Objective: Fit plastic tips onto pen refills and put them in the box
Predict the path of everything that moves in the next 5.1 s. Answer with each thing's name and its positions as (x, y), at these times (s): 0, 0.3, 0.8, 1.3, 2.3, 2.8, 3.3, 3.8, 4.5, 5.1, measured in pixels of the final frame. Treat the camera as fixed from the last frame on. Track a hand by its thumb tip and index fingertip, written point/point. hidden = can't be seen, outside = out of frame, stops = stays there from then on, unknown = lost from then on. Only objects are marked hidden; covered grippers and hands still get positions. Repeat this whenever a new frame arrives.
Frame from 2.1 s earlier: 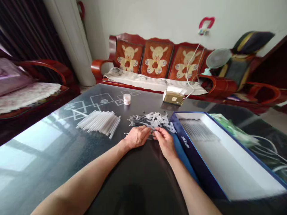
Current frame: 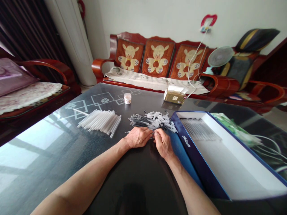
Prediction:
translucent pen barrel: (143, 132) (143, 132) (142, 132) (143, 132) (142, 131) (142, 131) (143, 131) (144, 129) (144, 128) (141, 124)
left hand: (152, 135)/(151, 135) (151, 135)/(149, 136) (150, 134)/(148, 135) (150, 134)/(148, 135) (150, 135)/(150, 135) (152, 135)/(151, 134) (151, 134)/(151, 133) (153, 134)/(152, 133) (152, 133)/(151, 133) (151, 129)/(151, 126)
right hand: (156, 132)/(154, 135) (155, 132)/(154, 134) (156, 133)/(155, 133) (154, 134)/(154, 134) (155, 132)/(153, 132) (156, 132)/(153, 134) (155, 132)/(153, 133) (156, 131)/(152, 133) (155, 131)/(152, 135) (160, 128)/(158, 130)

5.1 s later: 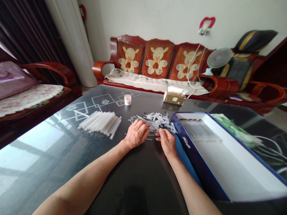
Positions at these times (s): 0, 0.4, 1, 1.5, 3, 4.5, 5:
translucent pen barrel: (141, 125) (143, 122) (140, 119) (140, 124) (139, 126) (144, 130) (145, 130)
left hand: (150, 130)/(150, 127) (146, 121)/(146, 124) (141, 122)/(144, 119) (143, 125)/(143, 123) (146, 128)/(148, 124) (147, 132)/(143, 133) (147, 131)/(143, 133)
right hand: (160, 129)/(157, 131) (150, 136)/(149, 136) (169, 131)/(165, 126) (160, 133)/(155, 127) (158, 126)/(158, 126) (152, 128)/(151, 127) (151, 128)/(152, 127)

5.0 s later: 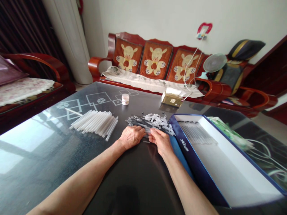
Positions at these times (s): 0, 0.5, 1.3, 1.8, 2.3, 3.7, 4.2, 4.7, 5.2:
left hand: (146, 133)/(141, 134) (147, 133)/(142, 136) (147, 133)/(143, 133) (149, 130)/(145, 136) (148, 131)/(145, 136) (135, 122)/(138, 116) (135, 122)/(137, 118) (135, 122)/(138, 119) (117, 125)/(117, 128)
right hand: (150, 129)/(150, 129) (151, 130)/(151, 130) (152, 128)/(152, 129) (156, 128)/(152, 125) (154, 127)/(152, 125) unknown

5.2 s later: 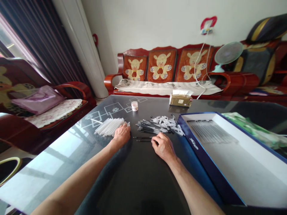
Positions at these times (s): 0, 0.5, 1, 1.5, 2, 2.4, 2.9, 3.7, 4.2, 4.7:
translucent pen barrel: hidden hidden (128, 134) (135, 127) (144, 124) (144, 124) (151, 132) (146, 133) stops
black pen refill: (143, 137) (143, 137) (143, 137) (154, 133) (158, 127) (153, 127) hidden hidden hidden hidden
left hand: (129, 129)/(129, 131) (132, 138)/(139, 137) (124, 136)/(131, 138) (139, 130)/(141, 130) (147, 125)/(150, 121) (146, 126)/(150, 123) (156, 135)/(160, 130) (156, 128)/(155, 127) (155, 130)/(155, 129) (156, 131)/(153, 133)
right hand: (153, 140)/(152, 141) (153, 140)/(152, 142) (153, 140)/(152, 142) (162, 133)/(160, 133) (168, 133)/(164, 129) (166, 134)/(161, 131) (163, 136)/(161, 125) (176, 130)/(173, 127) (176, 127)/(172, 122) (174, 129)/(172, 128)

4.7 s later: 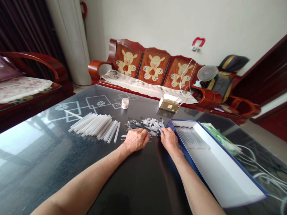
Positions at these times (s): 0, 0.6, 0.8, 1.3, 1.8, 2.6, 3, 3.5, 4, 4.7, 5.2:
translucent pen barrel: (135, 134) (138, 135) (139, 135) (141, 137) (137, 135) (139, 135) stops
left hand: (148, 134)/(144, 136) (147, 136)/(149, 133) (149, 137)/(150, 136) (149, 139)/(150, 137) (147, 136)/(148, 133) (149, 137)/(150, 134) stops
right hand: (163, 133)/(161, 131) (158, 134)/(157, 132) (156, 136)/(156, 135) (155, 137)/(154, 136) (163, 142)/(162, 139) (156, 136)/(156, 135) (153, 138)/(152, 135) (152, 139)/(151, 135) (153, 137)/(152, 137) stops

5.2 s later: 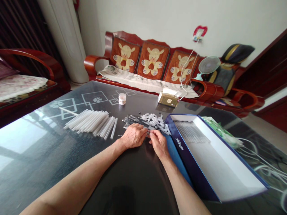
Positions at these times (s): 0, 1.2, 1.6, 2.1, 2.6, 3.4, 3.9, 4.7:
translucent pen barrel: (138, 130) (139, 127) (141, 122) (136, 127) (141, 132) (145, 133) (150, 130) hidden
left hand: (147, 134)/(147, 132) (145, 125)/(140, 132) (142, 125)/(145, 119) (144, 128)/(145, 125) (147, 133)/(147, 133) (147, 133)/(142, 135) (147, 132)/(147, 129) (140, 126)/(145, 120)
right hand: (151, 132)/(149, 133) (152, 131)/(149, 133) (147, 137)/(144, 135) (155, 133)/(155, 132) (157, 129)/(157, 129) (152, 131)/(154, 130) (151, 133)/(150, 132) (183, 136)/(183, 139)

